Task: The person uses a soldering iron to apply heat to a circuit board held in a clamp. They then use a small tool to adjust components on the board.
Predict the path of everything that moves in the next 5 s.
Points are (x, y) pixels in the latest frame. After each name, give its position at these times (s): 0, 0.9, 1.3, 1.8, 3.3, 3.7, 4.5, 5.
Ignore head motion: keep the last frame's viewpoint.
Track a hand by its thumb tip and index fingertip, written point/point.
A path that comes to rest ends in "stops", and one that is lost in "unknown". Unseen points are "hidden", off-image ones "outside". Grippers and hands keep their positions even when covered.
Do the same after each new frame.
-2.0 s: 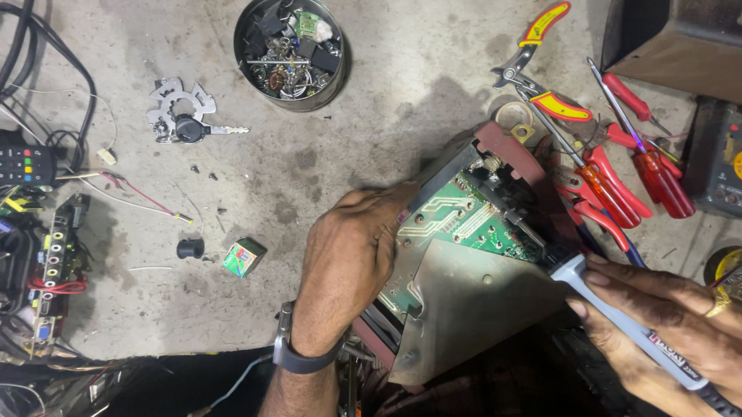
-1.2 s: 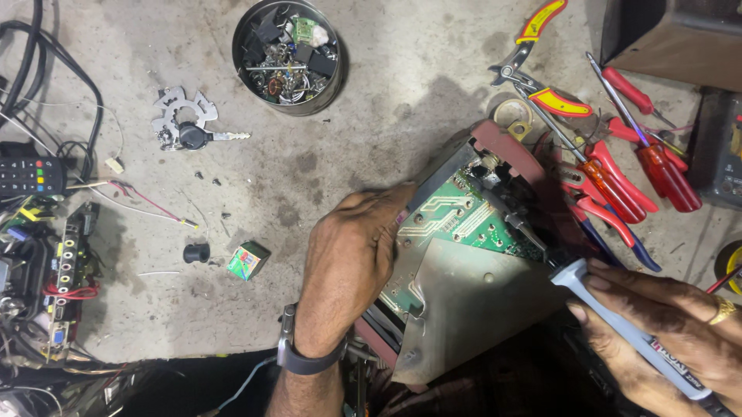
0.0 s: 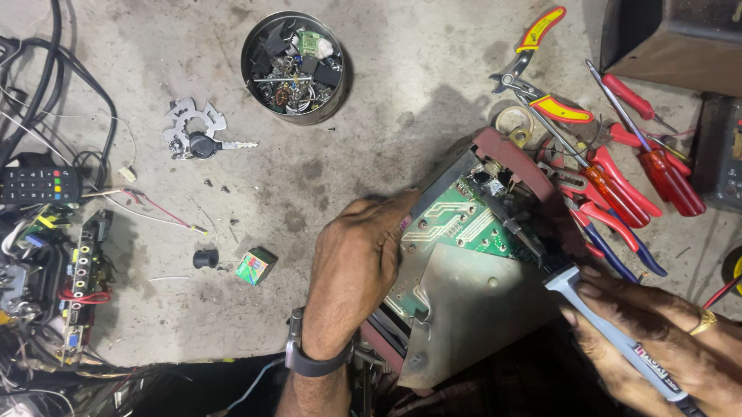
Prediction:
soldering iron with light blue handle: (584, 303) (590, 313) (606, 319) (612, 298) (600, 301) (610, 302) (604, 307) (592, 308)
maroon-cased device with green circuit board and plastic flap: (461, 249) (466, 252) (471, 259) (463, 267) (457, 252) stops
left hand: (399, 227)/(415, 190) (408, 221)/(416, 191) (429, 224)/(416, 206) (413, 218)/(409, 213) (400, 225)/(404, 201) stops
right hand: (582, 326)/(584, 285) (577, 316)/(592, 295) (592, 311)/(603, 291) (603, 302)/(619, 289) (591, 309)/(616, 287) (597, 310)/(617, 285) (595, 311)/(616, 288) (586, 318)/(599, 287)

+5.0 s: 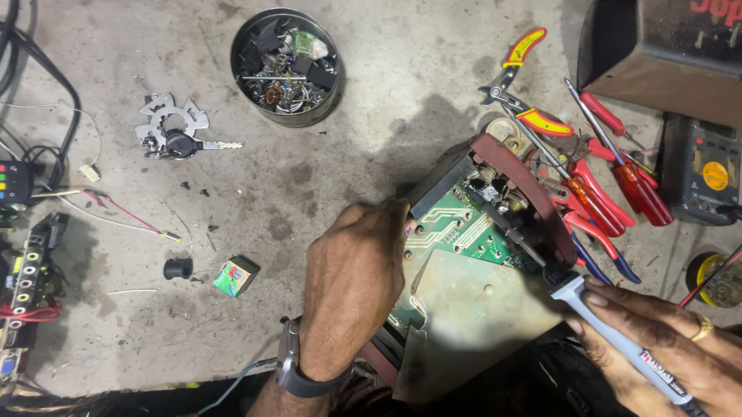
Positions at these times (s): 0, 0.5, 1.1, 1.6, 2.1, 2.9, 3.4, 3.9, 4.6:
soldering iron with light blue handle: (586, 313) (583, 302) (590, 310) (582, 309) (573, 306) (574, 306) (573, 306) (570, 310) (565, 307)
right hand: (579, 323)/(592, 291) (568, 316)/(586, 286) (579, 322)/(587, 282) (576, 318)/(587, 286) (574, 334)/(578, 298) (587, 322)/(593, 290) (572, 326)/(583, 294) (558, 319)/(580, 285) (561, 326)/(577, 305)

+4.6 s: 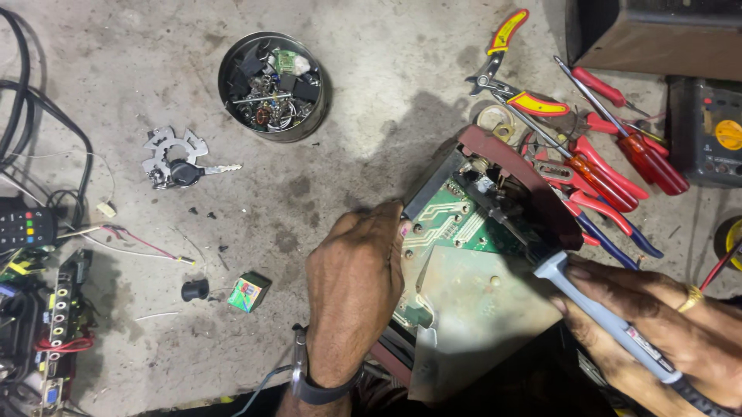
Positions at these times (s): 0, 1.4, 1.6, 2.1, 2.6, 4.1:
soldering iron with light blue handle: (573, 291) (581, 297) (590, 294) (597, 312) (739, 305) outside
maroon-cased device with green circuit board and plastic flap: (464, 250) (463, 251) (462, 250) (465, 249) (457, 259) (465, 266)
left hand: (401, 230)/(397, 203) (400, 232)/(397, 202) (401, 229)/(395, 202) (396, 234)/(396, 201) (390, 222)/(388, 209) (434, 233)/(402, 209)
right hand: (571, 311)/(583, 287) (585, 299)/(601, 268) (590, 304)/(596, 273) (596, 324)/(608, 298) outside (686, 307)/(672, 322)

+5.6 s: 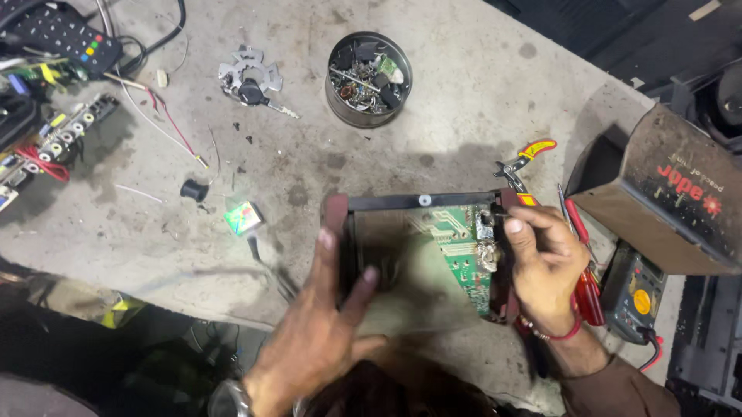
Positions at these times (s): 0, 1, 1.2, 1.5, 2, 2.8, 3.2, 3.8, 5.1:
maroon-cased device with green circuit board and plastic flap: (420, 255) (390, 238) stops
small thin metal tool: (499, 217) (481, 232) (483, 230) (481, 232) (479, 229) (478, 233) (481, 227) (478, 238) (479, 237)
left hand: (383, 340)/(368, 262) (335, 241)/(313, 214) (335, 244)/(313, 218) stops
right hand: (507, 227)/(510, 216) (493, 231)/(523, 212) (495, 228)/(528, 209) (494, 231)/(529, 223) (491, 236)/(528, 233) stops

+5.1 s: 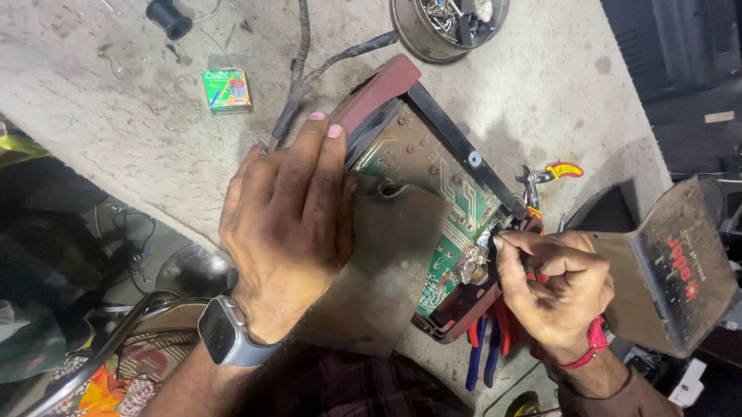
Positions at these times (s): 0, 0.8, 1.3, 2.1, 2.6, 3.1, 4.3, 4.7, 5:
maroon-cased device with green circuit board and plastic flap: (414, 199) (408, 201) (402, 211) (423, 240) (444, 264) (424, 232) (443, 265) (428, 264) (429, 266)
small thin metal tool: (494, 235) (495, 230) hidden hidden hidden (491, 367) (511, 283) (504, 209) hidden
left hand: (344, 177)/(334, 126) (348, 178)/(333, 128) (352, 186)/(332, 133) (344, 187)/(334, 136) (323, 259)/(309, 198) (393, 169)/(404, 46) (394, 352)/(424, 319) (386, 357)/(421, 318) (383, 364)/(424, 318)
right hand: (506, 240)/(556, 255) (506, 232)/(552, 247) (510, 229)/(550, 242) (568, 245)/(613, 261) (571, 295)/(577, 271) (492, 368)/(495, 346) (519, 297)/(524, 283) (499, 225)/(512, 217) (485, 225)/(503, 219)

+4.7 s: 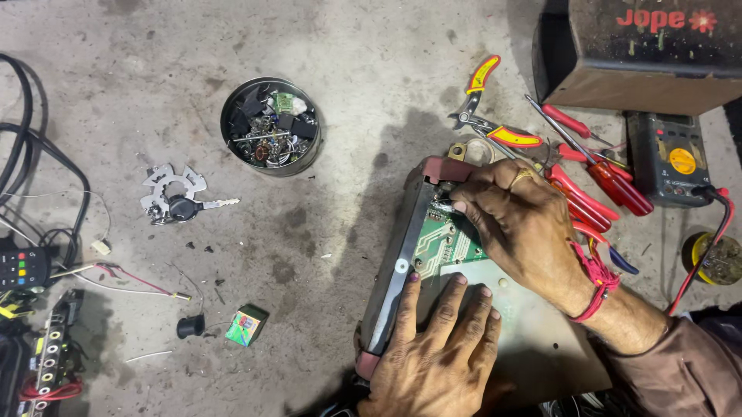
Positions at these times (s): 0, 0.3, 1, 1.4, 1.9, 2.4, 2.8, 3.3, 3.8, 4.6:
left hand: (491, 372)/(490, 317) (496, 377)/(491, 315) (492, 378)/(487, 318) (496, 380)/(486, 316) (502, 383)/(484, 316) stops

